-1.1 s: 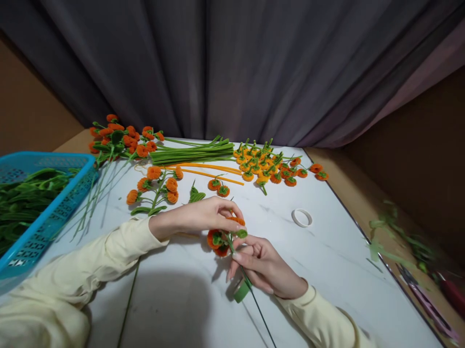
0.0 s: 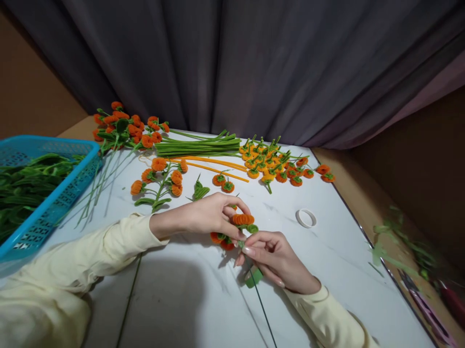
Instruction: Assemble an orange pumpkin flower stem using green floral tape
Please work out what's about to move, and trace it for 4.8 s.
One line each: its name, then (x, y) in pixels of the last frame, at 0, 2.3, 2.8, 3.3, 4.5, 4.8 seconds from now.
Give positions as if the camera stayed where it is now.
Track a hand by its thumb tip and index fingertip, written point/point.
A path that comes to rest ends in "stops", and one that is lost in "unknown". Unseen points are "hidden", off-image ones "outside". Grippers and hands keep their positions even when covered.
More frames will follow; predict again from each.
orange pumpkin flower stem: (240, 245) (266, 290) (265, 226) (258, 234) stops
green floral tape roll: (253, 276) hidden (268, 267) (269, 269) (269, 274) (267, 276)
left hand: (245, 240)/(249, 221) (275, 277)/(319, 267) (264, 230)/(258, 229) (265, 226)/(251, 238) (264, 227)/(255, 255) (265, 230)/(255, 253)

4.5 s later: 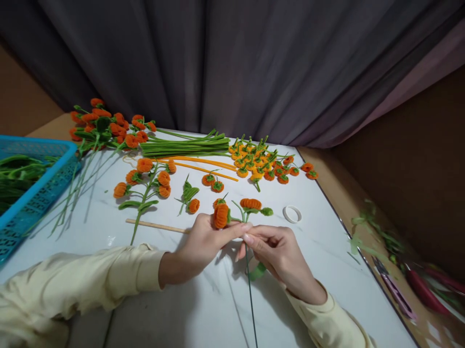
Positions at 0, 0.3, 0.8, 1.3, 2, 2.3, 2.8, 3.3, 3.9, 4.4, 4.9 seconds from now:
orange pumpkin flower stem: (245, 228) (247, 231) (247, 230) (240, 241) (230, 270) (228, 273) (233, 254) (234, 249) (235, 252) (236, 251) (237, 248)
green floral tape roll: (256, 271) (254, 272) (253, 269) (251, 279) (246, 303) (244, 306) (246, 296) (246, 291) stops
left hand: (251, 225)/(243, 253) (252, 228)/(243, 251) (246, 227)/(241, 227) (250, 213)/(243, 214) (248, 244)/(262, 242) (261, 258)/(268, 256) (256, 224)/(255, 226) (241, 242)/(256, 229) (238, 263)/(259, 238) (248, 256)/(247, 253) (257, 241)/(252, 234)
right hand: (242, 234)/(238, 250) (244, 235)/(242, 250) (246, 234)/(241, 247) (239, 246)/(237, 257) (233, 279)/(238, 286) (233, 280)/(238, 281) (236, 259)/(231, 273) (237, 252)/(230, 264) (238, 259)/(231, 263) (236, 256)/(232, 265) (239, 253)/(237, 268)

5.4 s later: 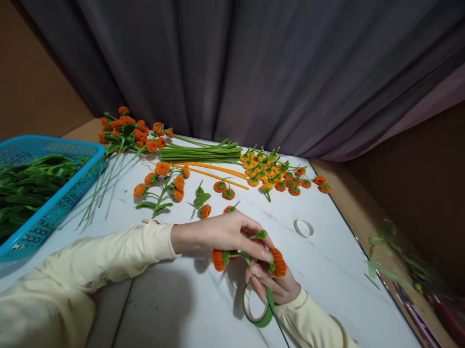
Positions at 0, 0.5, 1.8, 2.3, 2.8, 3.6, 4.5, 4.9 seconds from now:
orange pumpkin flower stem: (248, 261) (253, 257) (259, 267) (257, 276) (262, 250) (262, 241) (262, 250) (260, 251)
green floral tape roll: (259, 304) (260, 300) (263, 313) (267, 328) (273, 296) hidden (272, 296) (270, 295)
left hand: (273, 261)/(275, 256) (262, 254)/(263, 238) (259, 267)/(261, 263) (243, 256)/(258, 284) (248, 220)/(261, 220) (274, 241)/(256, 247) (270, 242)/(252, 251) (267, 249)/(246, 259)
right hand: (257, 257)/(248, 276) (255, 261)/(251, 279) (258, 273)/(247, 276) (255, 276)/(243, 280) (266, 255)/(261, 264) (263, 250)/(257, 258) (262, 261)/(254, 277) (260, 258)/(251, 268)

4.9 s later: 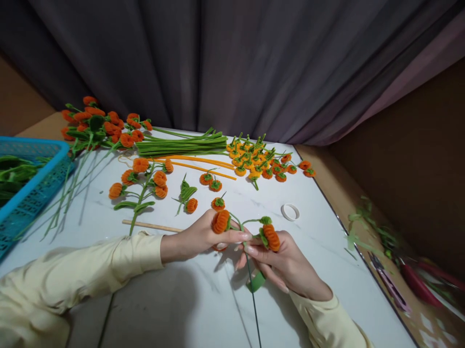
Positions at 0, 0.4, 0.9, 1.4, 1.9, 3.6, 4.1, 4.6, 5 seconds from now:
orange pumpkin flower stem: (245, 240) (247, 242) (245, 245) (238, 253) (236, 255) (239, 235) (239, 237) (237, 239) (236, 241)
small green leaf: (187, 191) (187, 191) (187, 191) (187, 191) (187, 191) (187, 191) (185, 185) (216, 227) (229, 258)
left hand: (251, 238)/(231, 249) (249, 249)/(242, 247) (247, 235)/(244, 237) (244, 254)/(234, 258) (238, 254)/(226, 257) (176, 188)/(185, 194) (180, 178)/(190, 183) (207, 222)/(216, 230) (198, 250)/(220, 263)
right hand: (245, 247)/(237, 257) (249, 254)/(243, 270) unknown

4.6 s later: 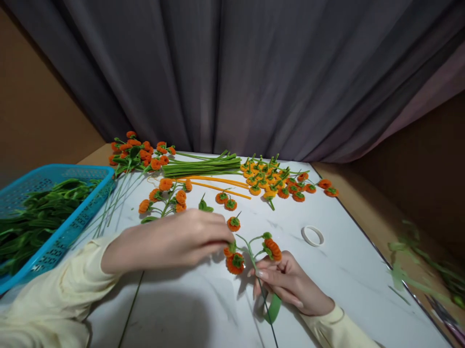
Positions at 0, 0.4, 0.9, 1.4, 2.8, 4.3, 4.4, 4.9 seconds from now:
orange pumpkin flower stem: (254, 262) (253, 265) (254, 267) (255, 271) (253, 273) (251, 292) (251, 294) (251, 299)
green floral tape roll: (272, 308) (271, 309) (271, 310) (270, 312) (267, 314) (279, 339) (280, 341) outside
small green leaf: (232, 247) (246, 282) (255, 271) hidden hidden (251, 307) (251, 308) hidden
left hand: (224, 241)/(233, 250) (215, 270)/(237, 287) (245, 269)/(249, 273) (241, 269)/(251, 273) (225, 277)/(236, 287) (258, 300)/(250, 338) (256, 302)/(246, 341) (252, 319)/(244, 341)
right hand: (255, 270)/(251, 288) (254, 272)/(253, 296) (255, 274)/(252, 291) (256, 274)/(250, 296) (255, 282)/(246, 297) (256, 317)/(259, 331) (255, 320)/(260, 332) (267, 326)/(270, 344)

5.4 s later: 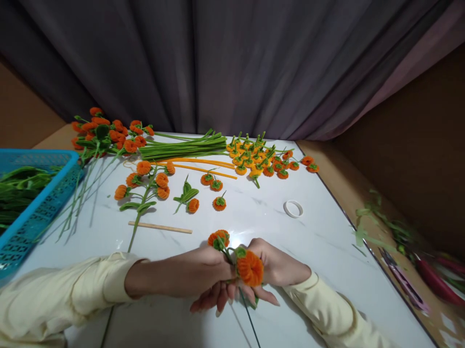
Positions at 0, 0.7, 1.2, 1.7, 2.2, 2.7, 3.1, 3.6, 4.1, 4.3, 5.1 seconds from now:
orange pumpkin flower stem: (235, 269) (233, 260) (231, 255) (232, 253) (235, 248) (236, 243) (231, 248) (232, 247) (238, 242) (243, 242) (240, 251)
green floral tape roll: (253, 301) (248, 296) (246, 295) (245, 291) (249, 289) (248, 279) (242, 279) (249, 278) hidden hidden hidden
small green leaf: hidden hidden hidden (229, 263) (232, 254) (238, 245) hidden hidden hidden hidden (239, 249)
left hand: (241, 272)/(228, 304) (237, 267)/(225, 289) (232, 262)/(221, 285) (231, 255)/(227, 278) (239, 246)/(229, 270) (238, 247)/(231, 260) (222, 253)/(222, 251) (236, 250)/(229, 247) (219, 251)/(212, 261) (235, 238)/(229, 247) (242, 255)/(241, 250)
right hand: (238, 285)/(246, 303) (239, 280)/(238, 290) (233, 267)/(245, 289) (232, 264)/(243, 284) (237, 259)/(250, 281) (239, 249)/(241, 265) (233, 258)/(241, 271) (236, 252)/(233, 269) (234, 246)/(245, 267) (235, 247)/(250, 268) (238, 251)/(245, 272)

